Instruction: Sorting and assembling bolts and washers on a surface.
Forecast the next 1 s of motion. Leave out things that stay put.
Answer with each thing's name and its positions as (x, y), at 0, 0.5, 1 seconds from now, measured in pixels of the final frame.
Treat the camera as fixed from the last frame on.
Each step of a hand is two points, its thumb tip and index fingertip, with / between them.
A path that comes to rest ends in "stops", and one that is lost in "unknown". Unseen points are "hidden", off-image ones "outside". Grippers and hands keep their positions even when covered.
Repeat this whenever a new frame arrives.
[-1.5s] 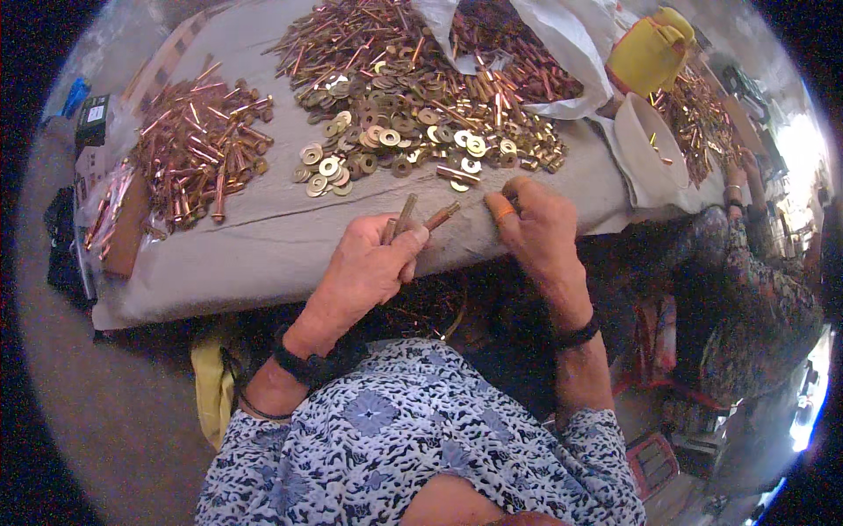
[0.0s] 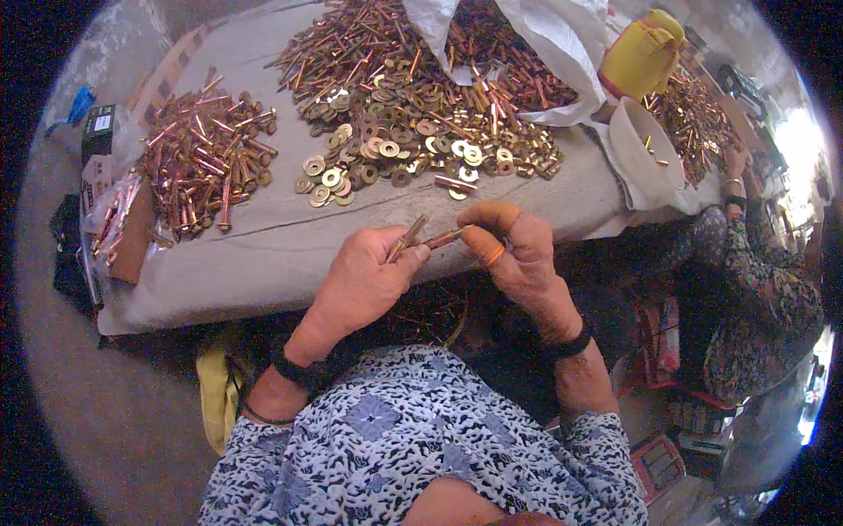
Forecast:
left hand: (423, 253)/(406, 268) (426, 254)/(413, 250) (424, 253)/(411, 257)

